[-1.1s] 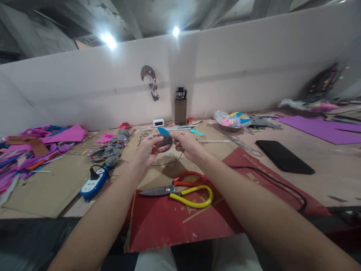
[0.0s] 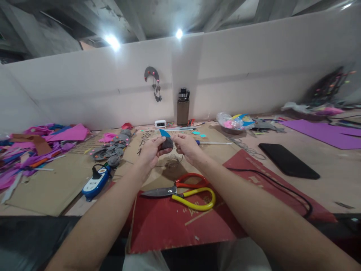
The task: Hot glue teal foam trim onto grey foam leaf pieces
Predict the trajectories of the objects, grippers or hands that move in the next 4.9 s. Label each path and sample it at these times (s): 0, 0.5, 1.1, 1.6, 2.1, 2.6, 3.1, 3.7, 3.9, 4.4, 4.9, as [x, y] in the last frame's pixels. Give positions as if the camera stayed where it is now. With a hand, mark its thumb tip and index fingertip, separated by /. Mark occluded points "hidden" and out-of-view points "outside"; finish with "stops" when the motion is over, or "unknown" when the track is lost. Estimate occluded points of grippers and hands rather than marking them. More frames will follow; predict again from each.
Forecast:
teal foam crescent wrapped in grey yarn: [168, 142] [169, 139] [169, 140] [168, 138] [168, 137] [167, 137] [165, 136] [167, 134] [168, 130] [169, 133] [169, 134]
left hand: [166, 138]/[167, 138] [169, 139]/[169, 135] [168, 137]/[168, 135] [166, 136]/[166, 134] [164, 135]/[165, 133] [165, 134]/[164, 133] [164, 132]/[164, 133] [170, 137]/[169, 134] [170, 135]/[171, 131] [170, 134]/[169, 131] [167, 133]/[165, 132]
right hand: [170, 136]/[174, 140] [171, 135]/[176, 138] [173, 135]/[177, 138] [172, 134]/[175, 136] [173, 134]/[173, 134] [171, 135]/[172, 137] [168, 137]/[169, 137] stops

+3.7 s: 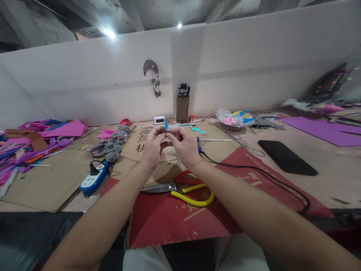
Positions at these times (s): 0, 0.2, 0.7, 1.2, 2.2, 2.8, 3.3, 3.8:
teal foam crescent wrapped in grey yarn: [166, 130] [167, 126] [168, 129] [168, 130] [164, 129] [150, 127] stops
blue hot glue gun: [198, 142] [198, 142] [198, 142] [198, 142] [198, 142] [190, 141] [188, 123] [173, 124]
left hand: [168, 133]/[168, 130] [169, 131]/[170, 127] [169, 130]/[168, 127] [166, 129]/[164, 128] [161, 127]/[159, 129] [145, 123]/[143, 127] [144, 124]/[142, 128] [146, 125]/[144, 131]
right hand: [167, 134]/[167, 133] [170, 132]/[167, 131] [171, 132]/[169, 132] [171, 133]/[168, 131] [168, 134]/[168, 135] [188, 143]/[194, 146] [186, 135]/[185, 132] [168, 137]/[169, 131]

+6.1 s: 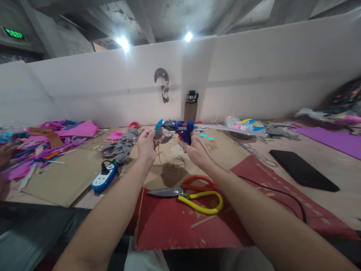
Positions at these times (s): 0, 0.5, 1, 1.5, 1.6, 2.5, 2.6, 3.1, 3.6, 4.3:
teal foam crescent wrapped in grey yarn: [160, 132] [160, 131] [160, 131] [162, 131] [162, 129] [172, 134] [173, 134] [176, 135] [176, 135] [177, 138]
blue hot glue gun: hidden [181, 131] [192, 135] [199, 138] [200, 143] [213, 143] stops
left hand: [155, 128]/[154, 132] [157, 128]/[155, 132] [156, 128]/[154, 132] [158, 128]/[156, 130] [158, 128]/[156, 130] [170, 131]/[168, 133] [172, 132]/[169, 133] [174, 133]/[171, 134] stops

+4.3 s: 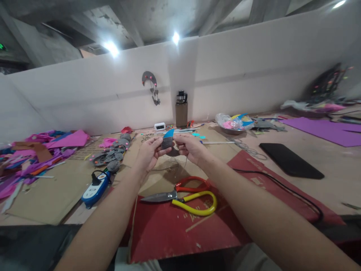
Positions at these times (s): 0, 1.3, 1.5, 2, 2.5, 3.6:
teal foam crescent wrapped in grey yarn: [168, 142] [163, 146] [163, 147] [164, 148] [172, 147] [169, 145]
left hand: [163, 139]/[164, 139] [160, 139]/[163, 139] [161, 139]/[164, 140] [165, 140]/[167, 140] [169, 144]/[170, 140] [166, 141]/[167, 138]
right hand: [172, 137]/[177, 140] [167, 141]/[170, 144] [166, 140]/[169, 144] [162, 143]/[166, 139] [168, 138]/[174, 139] [169, 140]/[172, 135]

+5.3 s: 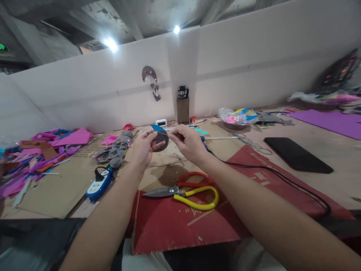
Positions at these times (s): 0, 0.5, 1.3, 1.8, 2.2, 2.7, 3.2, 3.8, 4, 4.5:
teal foam crescent wrapped in grey yarn: [161, 136] [152, 134] [147, 132] [150, 132] [150, 132] [150, 131] [149, 131] [151, 132] [152, 130] [162, 132]
blue hot glue gun: [203, 140] [195, 141] [183, 118] [170, 127] [169, 128] [170, 128] [172, 126] [187, 134] [190, 141] [200, 141]
left hand: [157, 132]/[156, 132] [145, 129]/[144, 130] [144, 130]/[143, 130] [148, 130]/[147, 130] [149, 130]/[149, 130] [147, 130]/[148, 129] [145, 129]/[145, 129] [147, 129]/[146, 130] [149, 130]/[149, 129] [160, 134]/[159, 130]
right hand: [170, 136]/[171, 140] [195, 139]/[200, 141] [181, 134]/[182, 124] [170, 140]/[168, 135] [170, 141]/[168, 137] [171, 139]/[169, 135] [172, 138]/[170, 126] [188, 143]/[191, 142] [190, 139]/[195, 141] [161, 140]/[167, 133]

